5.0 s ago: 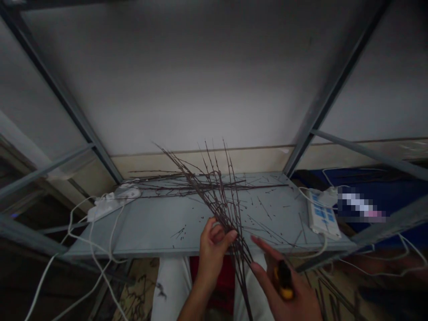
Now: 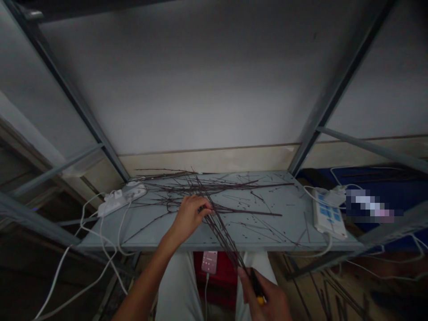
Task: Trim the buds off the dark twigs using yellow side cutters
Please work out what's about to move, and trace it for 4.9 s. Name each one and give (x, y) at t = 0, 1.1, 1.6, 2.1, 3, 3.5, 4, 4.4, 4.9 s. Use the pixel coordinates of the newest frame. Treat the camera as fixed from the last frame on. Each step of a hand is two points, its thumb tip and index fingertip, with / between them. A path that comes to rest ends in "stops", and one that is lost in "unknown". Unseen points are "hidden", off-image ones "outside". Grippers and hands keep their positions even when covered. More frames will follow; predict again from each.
yellow side cutters: (257, 289) hidden hidden (274, 261) outside (284, 258) (255, 247) (251, 246) (243, 249)
dark branch with straight twigs: (219, 227) hidden hidden (241, 192) (223, 205) (235, 224) (228, 226) (227, 231) (224, 230)

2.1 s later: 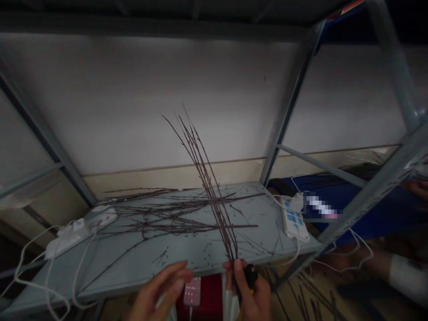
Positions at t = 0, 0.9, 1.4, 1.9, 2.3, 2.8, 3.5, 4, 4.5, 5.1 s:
yellow side cutters: (251, 279) outside (260, 273) (233, 267) (229, 266) (222, 271) (231, 282) (245, 291) (246, 276) (242, 271)
dark branch with straight twigs: (218, 210) (201, 226) (213, 245) (207, 248) (206, 254) (203, 252) (204, 251) (212, 255) stops
left hand: (184, 284)/(187, 266) (209, 237)/(210, 236) (219, 266)/(222, 260) (208, 281)/(208, 282) (207, 280)/(202, 281) (203, 271)/(197, 271) (202, 270)/(200, 267) (214, 274)/(212, 272) (218, 275)/(215, 275) (222, 277)/(219, 278)
right hand: (236, 262)/(226, 276) outside (233, 270)/(233, 263) (213, 267)/(215, 266) (209, 271)/(213, 270) (206, 274)/(210, 275) (209, 283)/(215, 283) (221, 290)/(229, 288) (245, 280)/(242, 271) (247, 273)/(242, 263)

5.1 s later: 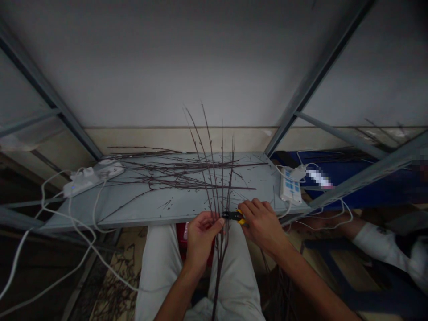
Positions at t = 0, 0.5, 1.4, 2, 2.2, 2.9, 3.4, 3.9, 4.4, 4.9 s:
yellow side cutters: (239, 218) (248, 218) (240, 214) (240, 218) (239, 218) (241, 218) (249, 204) (241, 198) (246, 194) (244, 173)
dark branch with straight twigs: (218, 203) (218, 204) (222, 206) (219, 203) (220, 200) (220, 199) (218, 193) (223, 194) (224, 195) (224, 189)
left hand: (224, 220)/(220, 220) (221, 217)/(218, 216) (219, 225)/(214, 221) (219, 215)/(214, 212) (217, 208)/(213, 205) (217, 196)/(208, 195) (224, 197)/(213, 196) (229, 200)/(216, 200) (225, 198)/(212, 199) (229, 200)/(214, 200)
right hand: (244, 220)/(241, 213) (236, 217)/(240, 224) (227, 215)/(228, 214) (223, 219)/(227, 217) (222, 219)/(227, 218) (224, 220)/(229, 219) (244, 206)/(244, 197) (248, 200)/(239, 188) (234, 193)/(235, 197) (230, 176)/(231, 176)

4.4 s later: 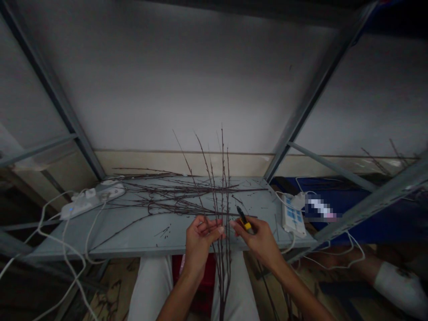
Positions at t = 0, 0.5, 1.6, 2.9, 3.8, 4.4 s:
yellow side cutters: (245, 223) (242, 202) (248, 200) (239, 196) (243, 213) (239, 214)
dark branch with straight twigs: (223, 224) (223, 217) (221, 211) (227, 219) (229, 238) (225, 230)
left hand: (224, 227)/(211, 227) (228, 230)/(213, 229) (230, 211)/(227, 209) (227, 233)/(223, 220) (227, 260)/(211, 242) (223, 248)/(214, 239)
right hand: (233, 221)/(234, 226) (229, 204)/(230, 203) (255, 204)/(250, 196) (227, 200)/(230, 202) (226, 218)/(234, 213) (222, 221)/(231, 214)

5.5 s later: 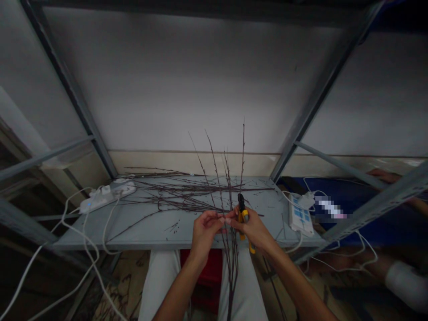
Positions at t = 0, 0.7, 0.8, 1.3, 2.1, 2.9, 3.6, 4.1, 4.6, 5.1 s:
yellow side cutters: (243, 212) (243, 213) (243, 212) (246, 211) (245, 197) (249, 181) (253, 168) (257, 167) (249, 176) (246, 180)
dark branch with straight twigs: (228, 223) (228, 219) (229, 217) (232, 213) (234, 215) (230, 210) (233, 208) (231, 206) (224, 205) (224, 203)
left hand: (225, 219)/(221, 218) (221, 204)/(221, 204) (222, 202)/(221, 203) (225, 198)/(224, 196) (233, 200)/(230, 197) (232, 199)/(230, 199) (233, 203)/(230, 205) (237, 182)/(236, 182) stops
right hand: (227, 220)/(234, 216) (228, 218)/(233, 216) (228, 218)/(233, 216) (232, 213)/(237, 211) (250, 199)/(240, 193) (231, 185)/(240, 185) (235, 170)/(244, 171) (237, 168)/(247, 170) (257, 178)/(253, 174) (257, 182)/(252, 181)

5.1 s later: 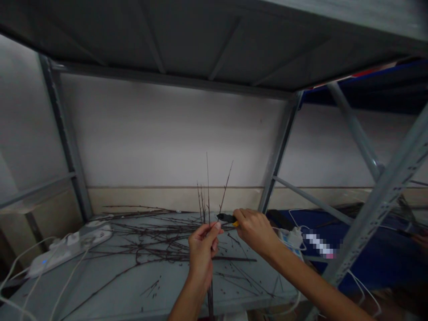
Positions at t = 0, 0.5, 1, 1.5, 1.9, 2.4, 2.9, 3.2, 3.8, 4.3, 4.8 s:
yellow side cutters: (231, 221) (234, 197) (243, 182) (241, 183) (241, 192) (241, 199) (236, 195) (232, 194) (234, 201) (231, 214) (238, 206)
dark branch with straight twigs: (209, 251) (212, 243) (211, 241) (211, 240) (207, 243) (204, 246) (206, 248) (209, 253) (211, 252) (206, 256) (203, 247)
left hand: (219, 224)/(218, 226) (220, 223)/(220, 225) (221, 226)/(220, 230) (223, 215)/(223, 214) (221, 207)/(221, 208) (222, 211)/(223, 211) (221, 207)/(222, 210) (218, 220)/(218, 219) (220, 218)/(219, 219) (223, 221)/(221, 221) (218, 220)/(217, 215)
right hand: (241, 223)/(236, 222) (220, 203)/(226, 203) (227, 183)/(232, 183) (226, 188)/(231, 187) (237, 195)/(238, 192) (250, 206)/(247, 201) (225, 198)/(228, 201) (223, 199)/(224, 201) (227, 205)/(230, 197) (240, 214)/(232, 207) (230, 210)/(235, 214)

